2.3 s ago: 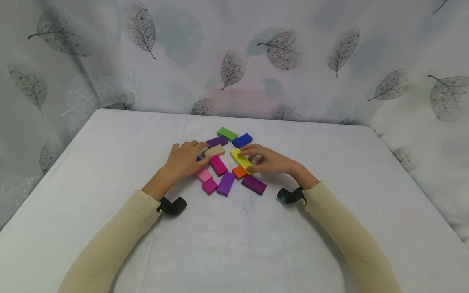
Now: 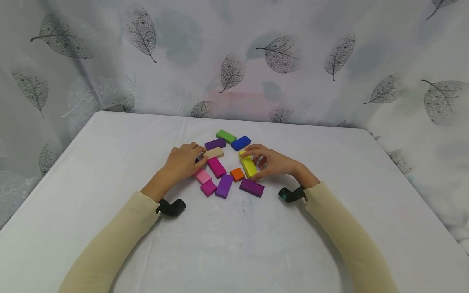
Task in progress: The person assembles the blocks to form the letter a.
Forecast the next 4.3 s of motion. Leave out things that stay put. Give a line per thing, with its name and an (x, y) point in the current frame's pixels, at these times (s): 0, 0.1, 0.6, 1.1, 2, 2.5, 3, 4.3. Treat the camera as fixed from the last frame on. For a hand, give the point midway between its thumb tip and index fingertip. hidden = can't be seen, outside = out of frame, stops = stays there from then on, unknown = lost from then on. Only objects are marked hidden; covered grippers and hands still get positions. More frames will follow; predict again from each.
yellow block: (248, 164) (249, 164) (253, 163) (259, 162) (265, 160) stops
left hand: (207, 155) (207, 155) (208, 154) (209, 155) (211, 154) (215, 153) (221, 153) (216, 154)
right hand: (249, 167) (250, 168) (254, 166) (259, 165) (266, 164) stops

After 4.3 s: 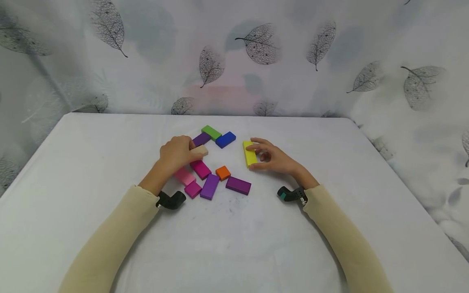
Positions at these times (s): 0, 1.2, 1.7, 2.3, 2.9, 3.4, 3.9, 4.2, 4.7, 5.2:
plain wooden block: (199, 151) (203, 148) (210, 145) (223, 146) (228, 143) (234, 139) (237, 139) (239, 142) stops
left hand: (199, 153) (203, 149) (210, 146) (224, 147) (229, 144) (234, 140) (238, 141) (240, 143) stops

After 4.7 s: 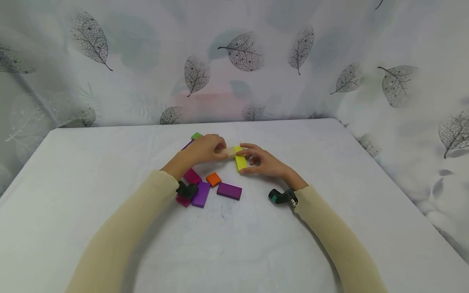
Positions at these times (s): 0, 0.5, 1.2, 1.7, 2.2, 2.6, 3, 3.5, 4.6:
left hand: (228, 152) (225, 150) (226, 149) (226, 150) (228, 150) (224, 149) (218, 150) (213, 146) (211, 143)
right hand: (241, 163) (241, 164) (241, 163) (241, 162) (242, 160) (241, 154) (237, 152) stops

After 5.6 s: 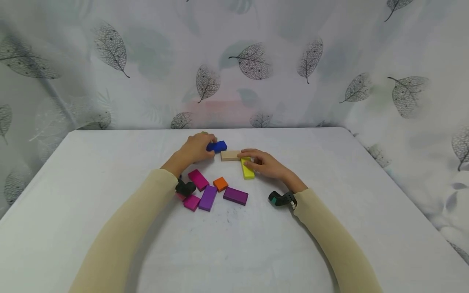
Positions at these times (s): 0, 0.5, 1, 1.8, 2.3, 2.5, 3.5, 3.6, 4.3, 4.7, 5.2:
blue block: (217, 146) (216, 147) (213, 148) (209, 159) stops
left hand: (217, 148) (217, 148) (213, 150) (209, 158) (210, 162) (209, 162) (210, 162) (210, 162) (215, 164) (220, 169) (226, 178)

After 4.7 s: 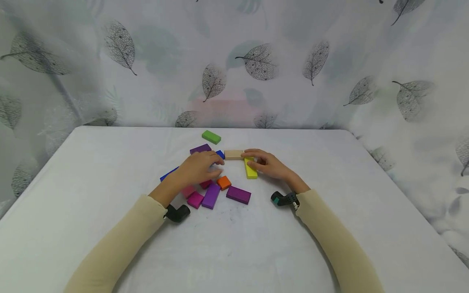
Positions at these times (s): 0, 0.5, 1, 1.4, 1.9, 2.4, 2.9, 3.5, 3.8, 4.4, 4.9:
small orange block: (224, 182) (224, 182) (224, 182) (224, 182) (225, 181) (226, 180) (229, 178) (239, 179) (243, 179) (248, 181) (249, 182)
left hand: (224, 168) (230, 177) (230, 187) (228, 188) (228, 184) (230, 183) (233, 180) (244, 181) (247, 181) (252, 182) (253, 183)

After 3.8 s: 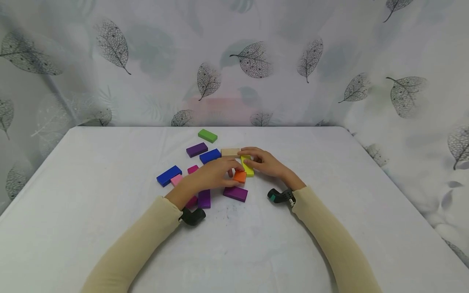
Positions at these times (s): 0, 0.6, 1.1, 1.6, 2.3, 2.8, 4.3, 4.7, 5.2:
small orange block: (240, 177) (245, 179) (246, 180) stops
plum-colored block: (235, 194) (235, 194) (235, 194) (235, 194) (235, 194) (235, 194) (230, 189) (231, 185) (231, 181)
left hand: (243, 179) (248, 180) (249, 181) (251, 182) (252, 183) (244, 184) (233, 190) (233, 187) (233, 184)

